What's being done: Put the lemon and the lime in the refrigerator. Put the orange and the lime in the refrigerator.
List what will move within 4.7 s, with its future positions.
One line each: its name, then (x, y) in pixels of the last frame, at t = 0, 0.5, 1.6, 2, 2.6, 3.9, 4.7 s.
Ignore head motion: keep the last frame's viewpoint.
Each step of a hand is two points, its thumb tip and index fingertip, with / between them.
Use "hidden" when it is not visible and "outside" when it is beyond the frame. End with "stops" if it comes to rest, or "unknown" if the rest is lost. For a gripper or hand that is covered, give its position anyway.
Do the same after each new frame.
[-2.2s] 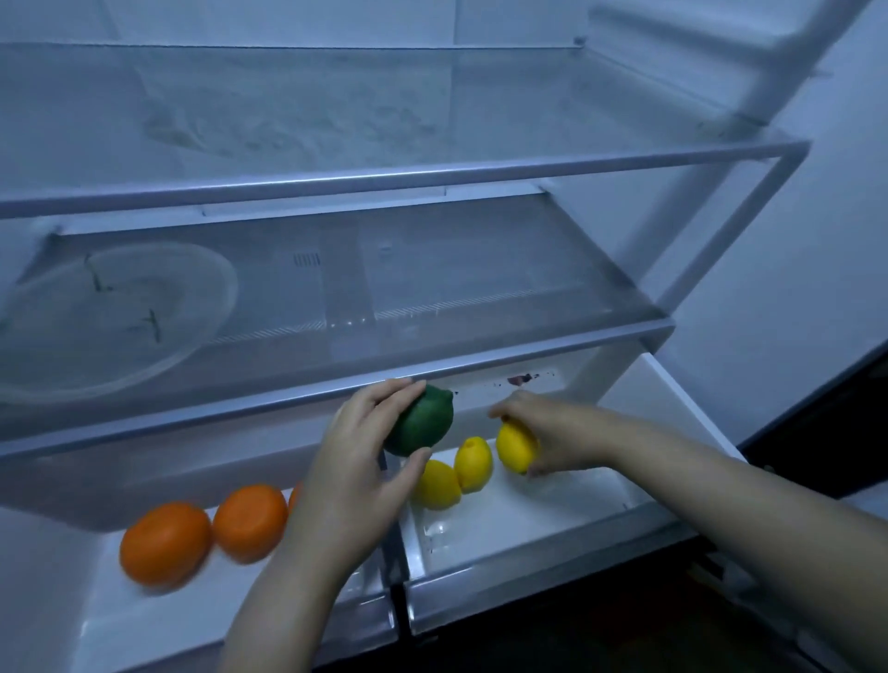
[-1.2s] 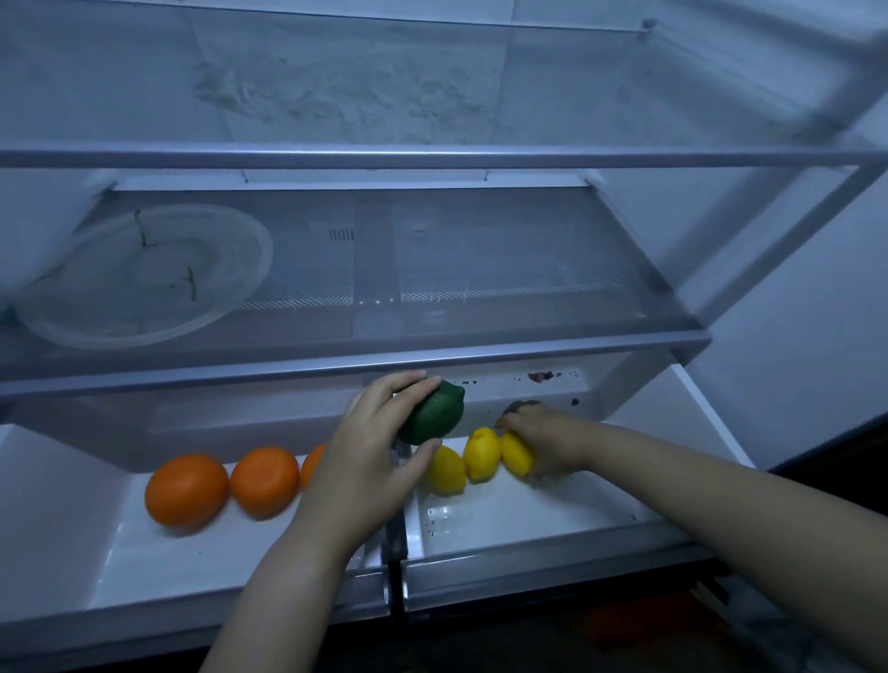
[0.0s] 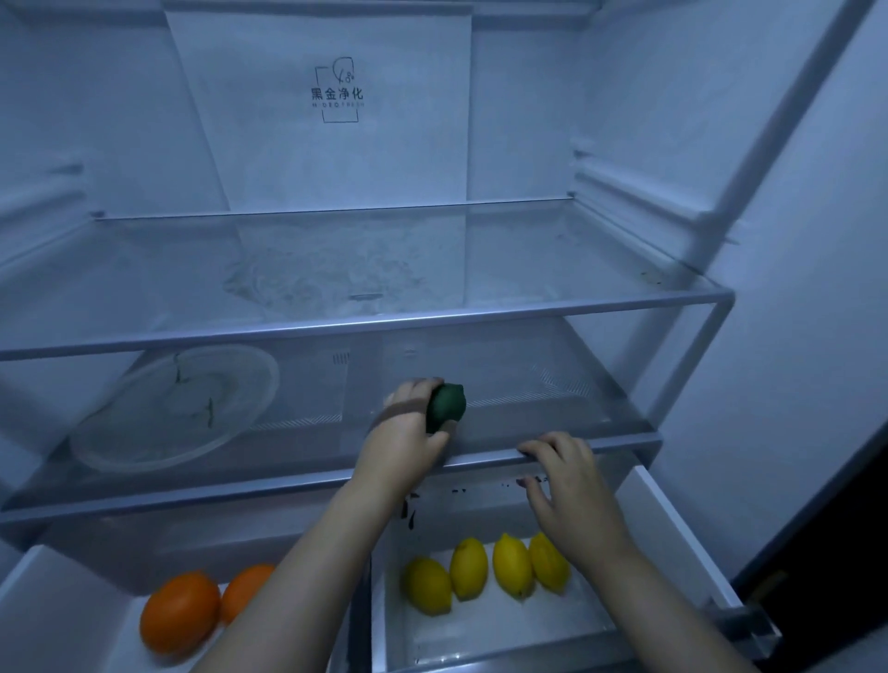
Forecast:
right hand: (526, 477)/(519, 450) (526, 475)/(519, 449) outside unknown

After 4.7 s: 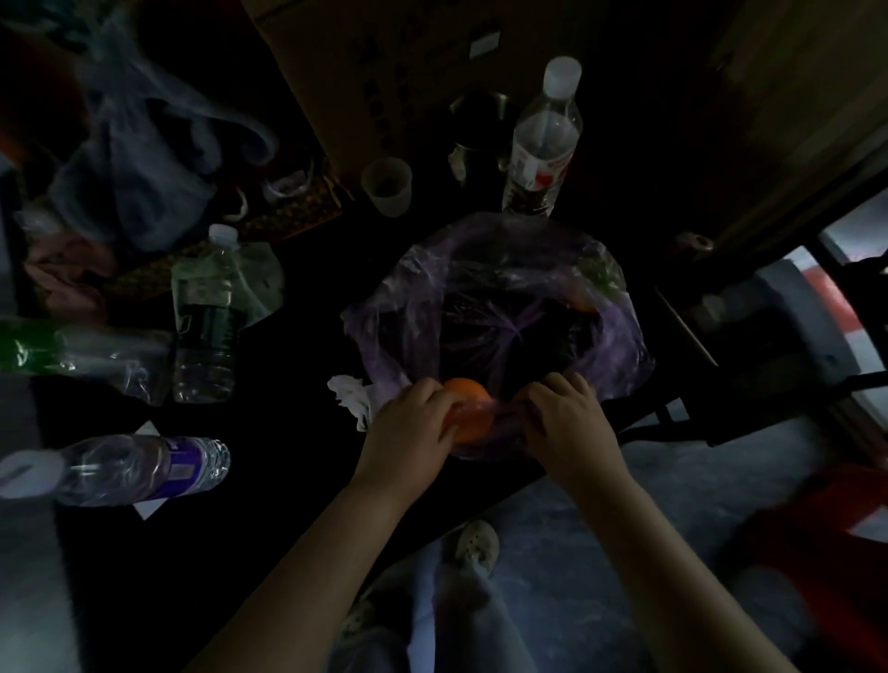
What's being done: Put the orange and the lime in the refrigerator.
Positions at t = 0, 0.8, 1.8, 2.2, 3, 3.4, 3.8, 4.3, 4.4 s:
orange: (465, 408) (465, 408) (471, 413) (472, 409) (412, 480) outside hidden hidden hidden
green lime: hidden hidden (546, 360) (548, 366) (559, 517) outside hidden hidden hidden
left hand: (455, 427)/(464, 400) (470, 427)/(461, 406) (493, 435)/(470, 371) (491, 429)/(469, 366) (446, 533)/(426, 418) outside unknown
right hand: (525, 417)/(519, 403) (541, 414)/(541, 377) (530, 374)/(539, 327) (527, 379)/(541, 330) (519, 527)/(575, 468) outside unknown

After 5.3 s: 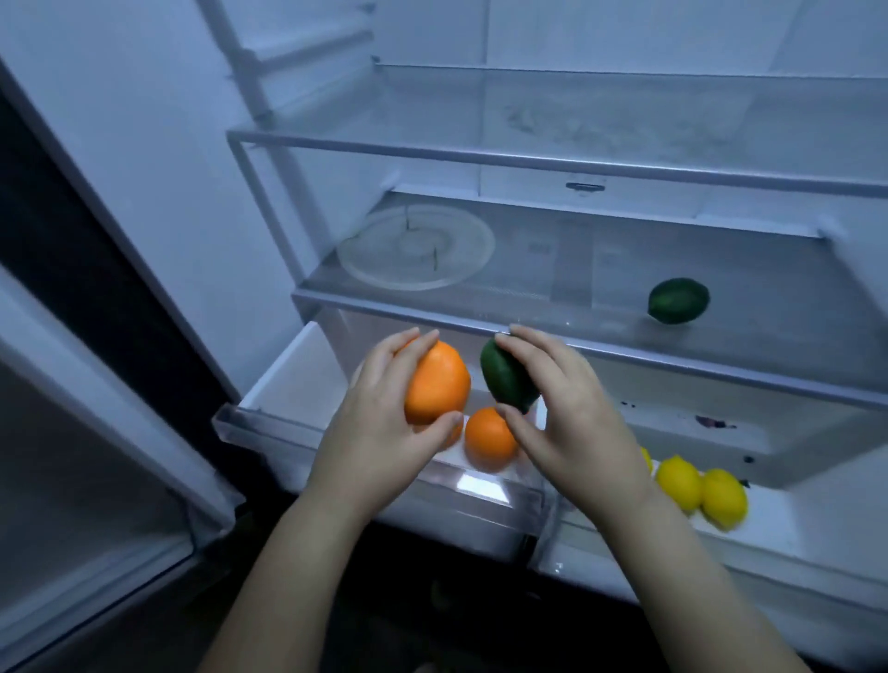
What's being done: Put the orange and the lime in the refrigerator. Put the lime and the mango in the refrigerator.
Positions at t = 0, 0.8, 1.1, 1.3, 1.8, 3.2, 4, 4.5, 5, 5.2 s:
orange: (434, 383) (458, 458) (472, 481) (473, 479) (477, 476) (478, 494) hidden hidden hidden hidden
green lime: (509, 372) (554, 279) (566, 286) (568, 289) (573, 289) (589, 304) hidden hidden hidden hidden
left hand: (461, 416)/(442, 332) (450, 477)/(481, 436) (458, 485)/(493, 453) unknown
right hand: (503, 406)/(500, 338) (545, 302)/(557, 254) (554, 306)/(573, 260) (557, 306)/(579, 260) (562, 302)/(586, 257) (448, 325)/(456, 265) unknown

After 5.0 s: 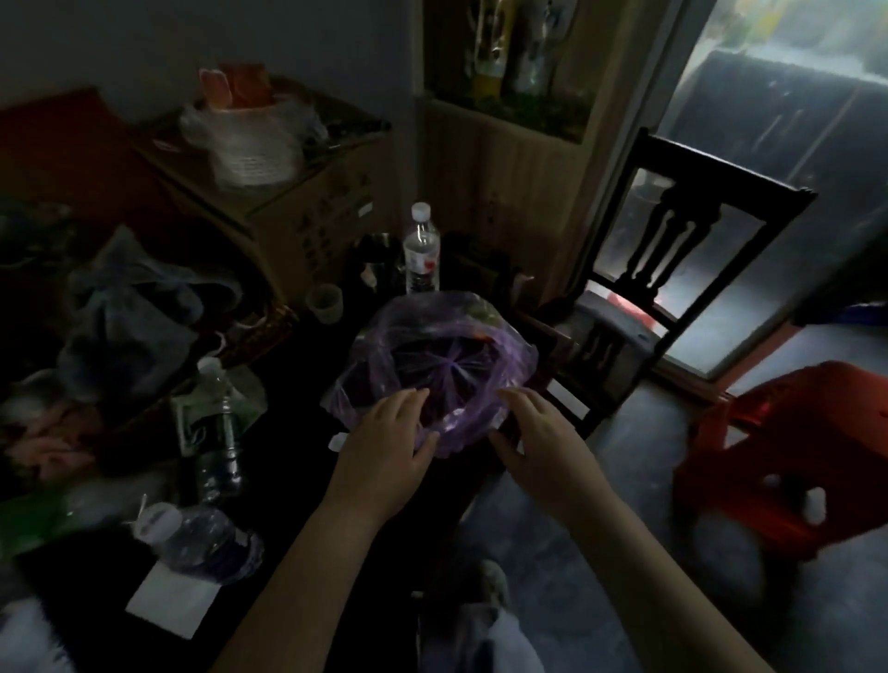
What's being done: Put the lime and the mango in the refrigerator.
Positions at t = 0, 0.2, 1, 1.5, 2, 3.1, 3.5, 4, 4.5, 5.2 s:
green lime: hidden hidden hidden hidden (439, 335) (452, 463) outside hidden hidden hidden
red-green mango: hidden hidden hidden (479, 316) (476, 317) (529, 472) outside hidden hidden hidden
left hand: (438, 429)/(425, 383) (441, 389)/(428, 356) (433, 352)/(416, 318) (435, 331)/(422, 310) (448, 342)/(435, 313) (469, 498)/(463, 404) outside unknown
right hand: (493, 433)/(495, 390) (490, 388)/(484, 354) (473, 336)/(466, 314) (476, 317)/(474, 295) (468, 327)/(470, 292) (493, 516)/(539, 417) outside unknown

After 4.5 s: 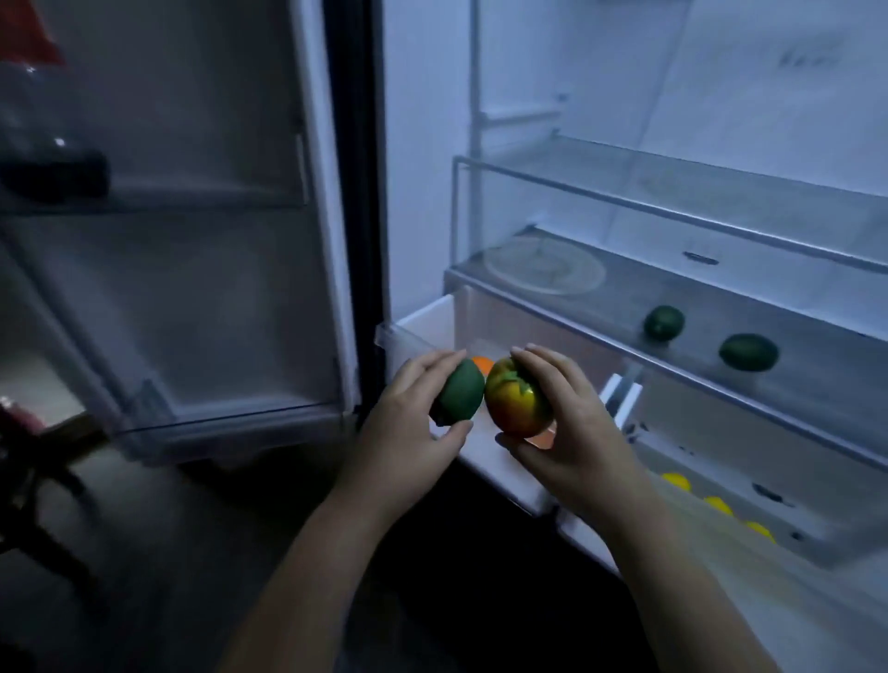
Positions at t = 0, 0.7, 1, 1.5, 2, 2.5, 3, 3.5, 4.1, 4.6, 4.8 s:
green lime: (457, 391) (632, 333) (629, 301) (621, 302) (636, 307) stops
red-green mango: (518, 398) (696, 353) (748, 251) (803, 187) (797, 186) (793, 186) stops
clear plastic fridge drawer: (493, 402) (493, 402) (493, 402) (493, 402) (493, 402) (493, 402) (493, 402) (493, 402) (493, 402) (467, 389) (465, 388)
clear plastic fridge drawer: (742, 534) (742, 534) (742, 534) (742, 534) (742, 534) (742, 534) (742, 534) (742, 534) (742, 534) (768, 574) (770, 575)
left hand: (466, 419)/(468, 350) (631, 359)/(657, 306) (635, 319)/(648, 274) (629, 310)/(631, 278) (646, 314)/(643, 285) (634, 316)/(629, 268) (632, 318)/(633, 272) (610, 388)/(614, 356) (563, 456)/(574, 425) (555, 463)/(566, 428) (555, 462)/(566, 429)
right hand: (496, 437)/(509, 353) (661, 372)/(702, 309) (707, 274)/(765, 208) (766, 199)/(836, 147) (758, 198)/(845, 150) (754, 195)/(853, 148) (722, 259)/(799, 208) (669, 410)/(718, 366) (639, 512)/(655, 480) (647, 522)/(655, 484) (645, 524)/(654, 485)

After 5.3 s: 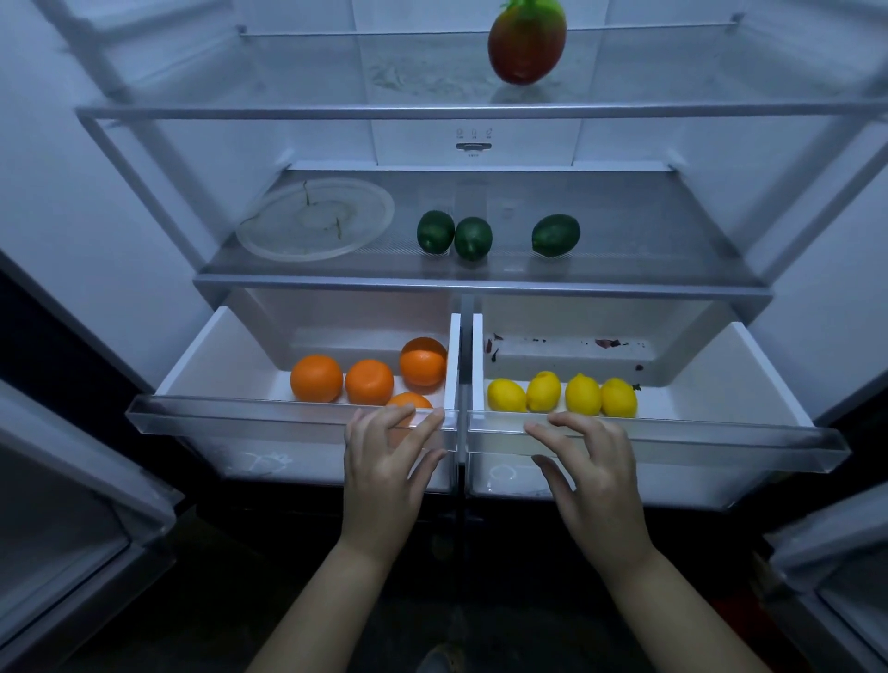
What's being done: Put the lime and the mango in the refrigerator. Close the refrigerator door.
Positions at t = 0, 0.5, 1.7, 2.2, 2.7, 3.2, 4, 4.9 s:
clear plastic fridge drawer: (305, 402) (312, 395) (329, 357) (331, 346) (330, 346) (333, 338) (354, 332) (354, 332)
clear plastic fridge drawer: (638, 416) (633, 406) (617, 374) (604, 359) (602, 356) (591, 342) (610, 336) (610, 336)
left hand: (439, 445)/(432, 409) (447, 423)/(441, 387) (447, 344)/(443, 317) (445, 337)/(442, 301) (426, 378)/(428, 332) (424, 368)/(431, 321) (438, 385)/(416, 334) outside
right hand: (541, 458)/(534, 421) (541, 432)/(532, 398) (531, 358)/(524, 330) (528, 343)/(522, 313) (512, 380)/(519, 337) (514, 372)/(517, 324) (500, 378)/(498, 330) (187, 641)/(140, 574)

